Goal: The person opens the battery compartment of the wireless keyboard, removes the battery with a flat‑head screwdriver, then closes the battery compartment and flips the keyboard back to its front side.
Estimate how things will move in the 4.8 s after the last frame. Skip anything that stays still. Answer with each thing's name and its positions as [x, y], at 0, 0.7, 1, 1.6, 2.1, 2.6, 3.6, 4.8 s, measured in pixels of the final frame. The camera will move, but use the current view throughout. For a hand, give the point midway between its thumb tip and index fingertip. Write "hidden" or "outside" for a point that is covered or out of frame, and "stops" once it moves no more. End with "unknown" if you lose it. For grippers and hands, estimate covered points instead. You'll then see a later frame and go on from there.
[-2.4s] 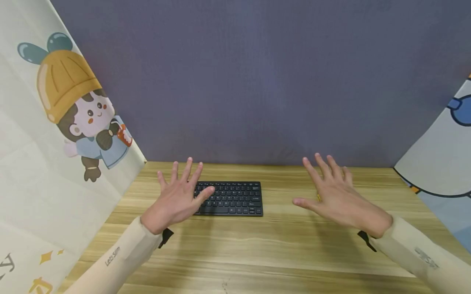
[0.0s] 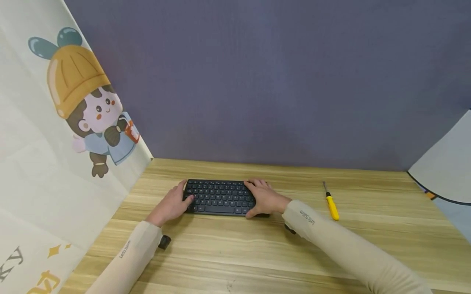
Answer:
black wireless keyboard: [224, 198] [225, 193] [225, 189] [231, 178] [235, 173] [236, 174] [239, 178] [253, 167]
left hand: [189, 188] [187, 176] [188, 168] [194, 154] [208, 151] [217, 151] [227, 149] [247, 151]
right hand: [245, 199] [248, 200] [249, 198] [254, 193] [254, 192] [250, 195] [247, 193] [258, 158]

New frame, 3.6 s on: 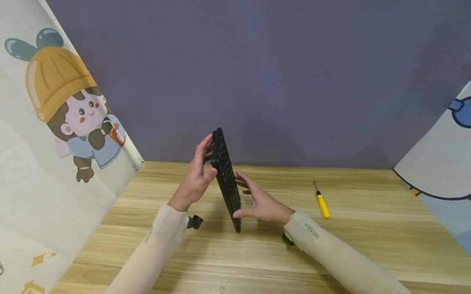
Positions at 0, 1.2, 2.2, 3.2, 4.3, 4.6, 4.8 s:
black wireless keyboard: [227, 178] [239, 168] [248, 167] [261, 174] [261, 191] stops
left hand: [214, 150] [235, 151] [245, 160] [251, 185] [235, 200] [234, 195] [234, 196]
right hand: [236, 193] [246, 158] [259, 139] [282, 149] [297, 182] [294, 184] [293, 190]

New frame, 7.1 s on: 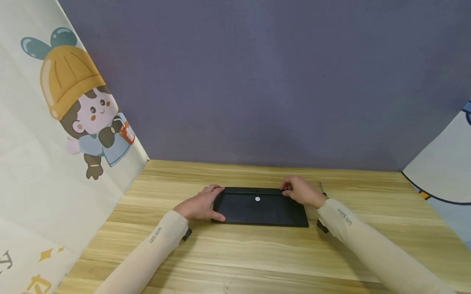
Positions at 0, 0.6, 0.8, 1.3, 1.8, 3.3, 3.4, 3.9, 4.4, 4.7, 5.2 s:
yellow-handled screwdriver: [327, 205] [327, 205] [327, 205] [327, 205] [327, 205] [327, 205] [327, 205] [327, 205] [327, 205] [325, 199] [326, 195]
small black battery cover: [287, 192] [287, 194] [287, 194] [285, 189] [285, 188] [281, 183] stops
right hand: [284, 193] [285, 196] [285, 196] [283, 190] [283, 190] [282, 183] [282, 182] [300, 182] [324, 199] [328, 203] [334, 198]

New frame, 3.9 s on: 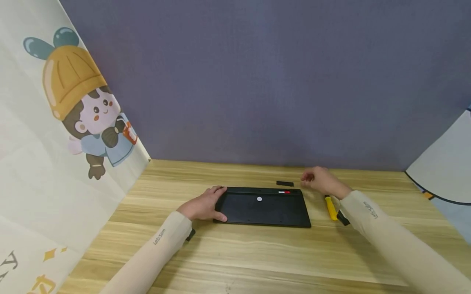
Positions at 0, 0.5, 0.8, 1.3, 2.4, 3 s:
yellow-handled screwdriver: [330, 203] [330, 203] [329, 203] [331, 199] [310, 189] [307, 172]
right hand: [304, 184] [329, 202] [332, 207] [339, 201] [324, 185] [316, 167]

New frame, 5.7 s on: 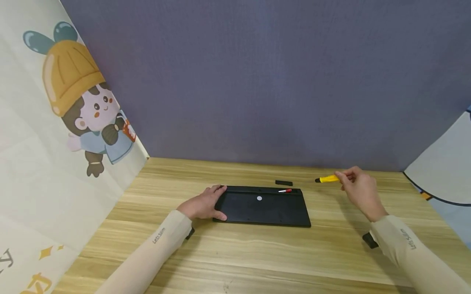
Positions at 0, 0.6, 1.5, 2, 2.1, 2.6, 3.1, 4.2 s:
yellow-handled screwdriver: [327, 179] [329, 188] [325, 200] stops
right hand: [343, 176] [340, 194] [334, 212] [333, 208] [332, 206] [307, 203] [302, 209] [302, 210]

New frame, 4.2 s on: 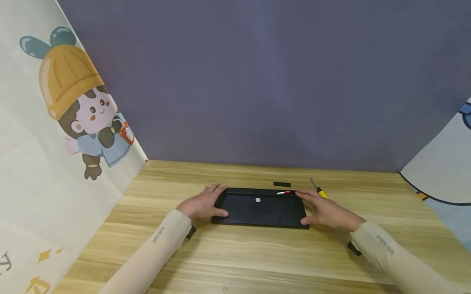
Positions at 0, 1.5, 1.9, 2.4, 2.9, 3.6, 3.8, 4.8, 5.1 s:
left hand: [229, 201] [241, 196] [244, 195] [250, 194] [258, 191] [265, 190] [269, 191] [287, 197] [290, 198]

